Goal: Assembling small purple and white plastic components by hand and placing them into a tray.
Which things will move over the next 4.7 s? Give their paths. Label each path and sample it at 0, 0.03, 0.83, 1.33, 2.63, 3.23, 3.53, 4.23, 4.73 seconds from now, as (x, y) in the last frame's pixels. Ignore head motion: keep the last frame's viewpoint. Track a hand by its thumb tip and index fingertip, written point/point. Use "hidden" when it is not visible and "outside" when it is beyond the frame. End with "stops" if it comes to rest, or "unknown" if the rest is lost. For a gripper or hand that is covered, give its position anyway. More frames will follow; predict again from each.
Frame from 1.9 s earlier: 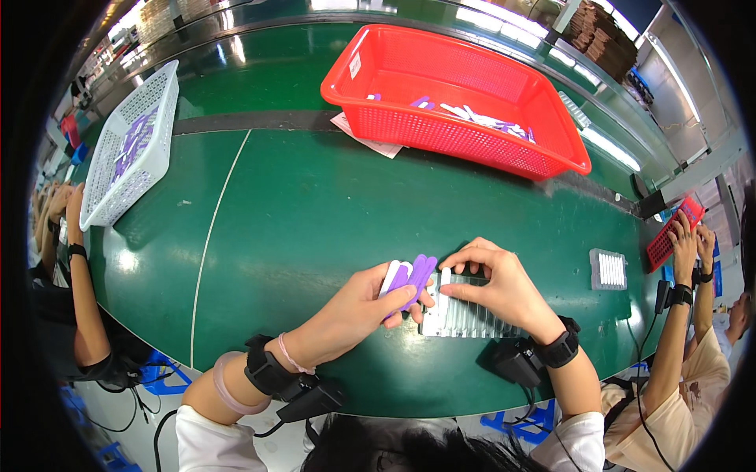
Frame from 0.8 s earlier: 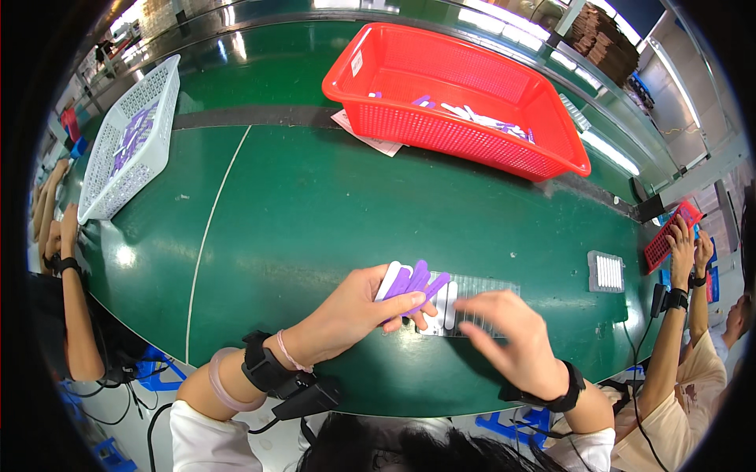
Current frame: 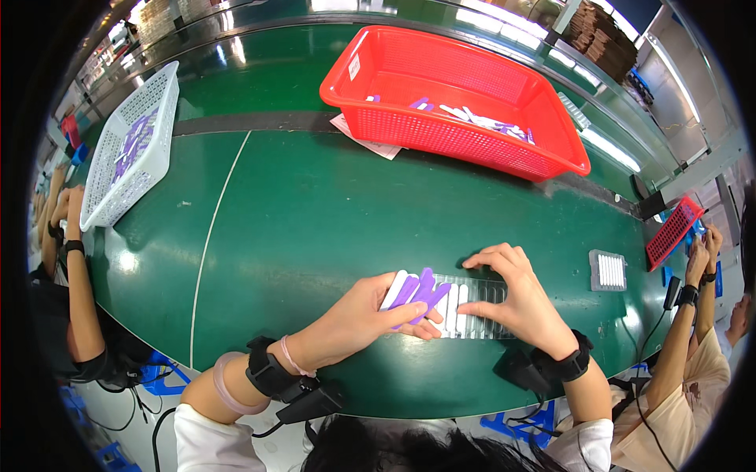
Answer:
bunch of purple and white plastic sticks: (413, 295) (413, 295) (415, 292) (413, 292) (426, 304) (424, 297) (419, 299) (421, 298) (431, 311)
left hand: (429, 303)/(437, 297) (430, 304)/(437, 298) (429, 303)/(437, 296) (429, 306)/(434, 296) (438, 319)/(447, 310) (435, 307)/(446, 303) (432, 311)/(441, 304) (435, 309)/(444, 293) (441, 328)/(452, 311)
right hand: (464, 304)/(470, 272) (462, 307)/(468, 273) (453, 315)/(450, 299) (479, 286)/(482, 268) (461, 319)/(456, 295) (496, 293)/(498, 273) (472, 317)/(475, 282) (511, 344)/(503, 325) (451, 319)/(449, 302)

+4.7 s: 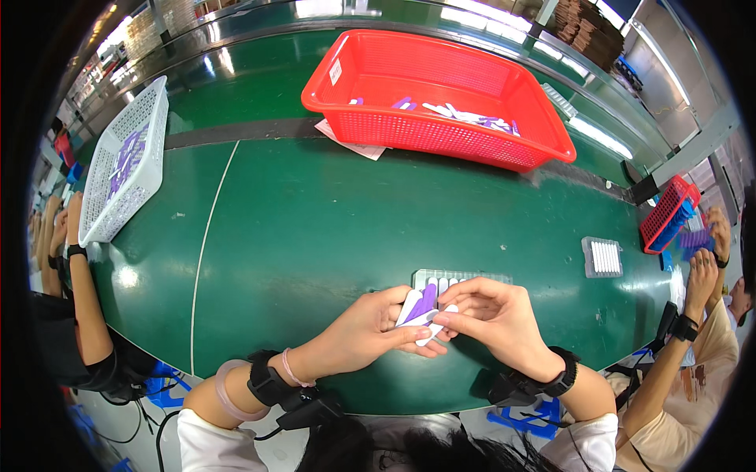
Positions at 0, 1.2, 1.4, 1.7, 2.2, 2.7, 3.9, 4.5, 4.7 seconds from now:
bunch of purple and white plastic sticks: (421, 310) (413, 306) (422, 310) (407, 303) (406, 303) (401, 301) (397, 302) (397, 299) (398, 289)
clear slotted plastic tray: (461, 286) (461, 286) (461, 286) (461, 286) (461, 286) (519, 276) (611, 253) stops
left hand: (431, 327)/(442, 310) (421, 307)/(436, 304) (426, 320)/(444, 310) (424, 311)/(436, 298) (420, 309)/(430, 298) (413, 306)/(421, 298) (407, 305)/(416, 300) (403, 295)/(412, 287) (404, 285)/(419, 282)
right hand: (441, 317)/(438, 301) (458, 334)/(450, 314) (448, 313)/(442, 283) (501, 284)/(503, 270) (511, 348)/(506, 316) (541, 300)/(543, 224) (580, 256)/(573, 214) (460, 343)/(467, 324) (571, 444)/(567, 425)

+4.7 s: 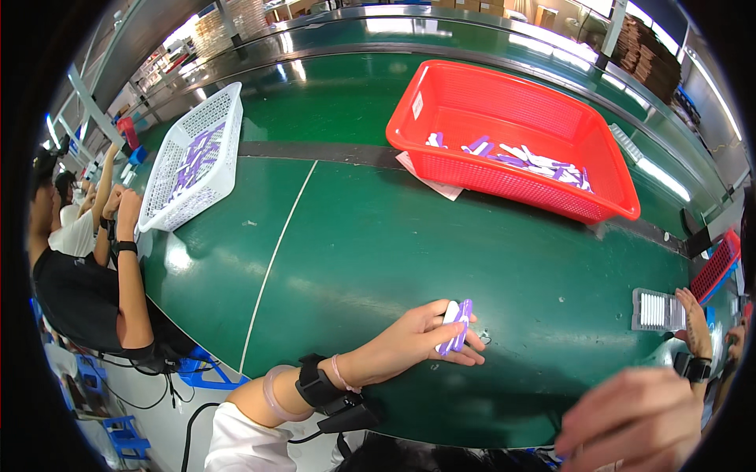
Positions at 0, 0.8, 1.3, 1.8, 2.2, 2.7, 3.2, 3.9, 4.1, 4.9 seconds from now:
bunch of purple and white plastic sticks: (455, 326) (445, 316) (444, 313) (442, 315) (435, 308) (444, 312) (452, 314) (454, 306) (449, 313) (426, 304)
left hand: (462, 323)/(475, 321) (454, 317)/(467, 314) (453, 312)/(466, 309) (451, 313)/(463, 311) (441, 305)/(456, 305) (450, 313)/(465, 311) (453, 314)/(478, 304) (448, 306)/(466, 304) (443, 312)/(463, 309) (423, 289)/(439, 284)

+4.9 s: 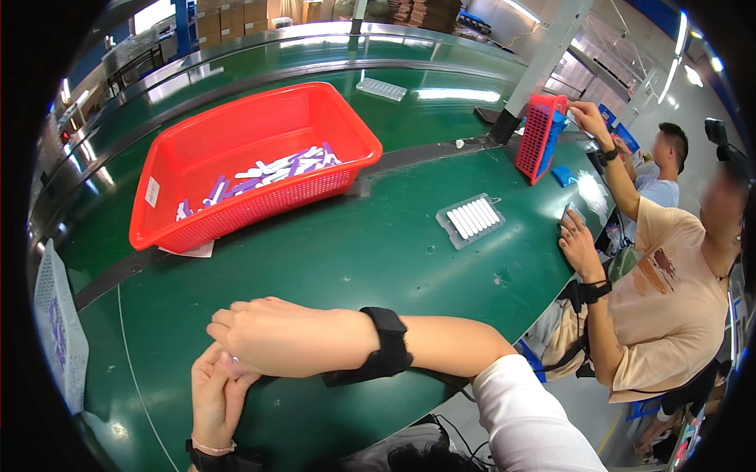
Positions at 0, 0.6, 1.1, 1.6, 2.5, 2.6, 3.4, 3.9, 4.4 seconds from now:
bunch of purple and white plastic sticks: (234, 359) (219, 332) (249, 344) (258, 351) (247, 344) (248, 345) (256, 351) (265, 356) (263, 348)
clear slotted plastic tray: hidden (512, 293) (505, 282) (292, 365) stops
left hand: (221, 348)/(237, 334) (217, 334)/(230, 321) (250, 345)/(261, 339) (261, 356)/(268, 348) (248, 347)/(259, 339) (249, 349)/(260, 342) (262, 356)/(270, 345) (272, 364)/(283, 350) (260, 353)/(277, 340)
right hand: (256, 354)/(243, 336) (263, 369)/(220, 335) (512, 288)/(491, 261) (332, 372)/(292, 330) (303, 357)/(290, 331) (302, 358)/(284, 330) (308, 337)/(307, 317) (285, 347)/(272, 328) (316, 351)/(305, 323)

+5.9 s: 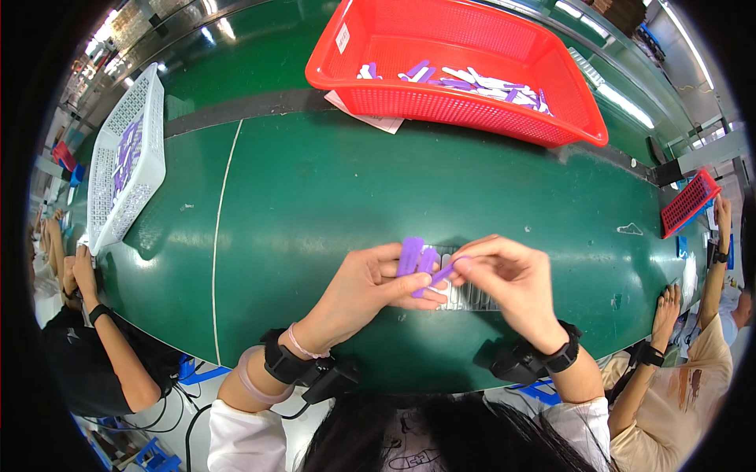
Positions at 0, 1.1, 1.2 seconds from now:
right hand: (463, 273)/(460, 255) (479, 259)/(481, 245) (478, 259)/(480, 243)

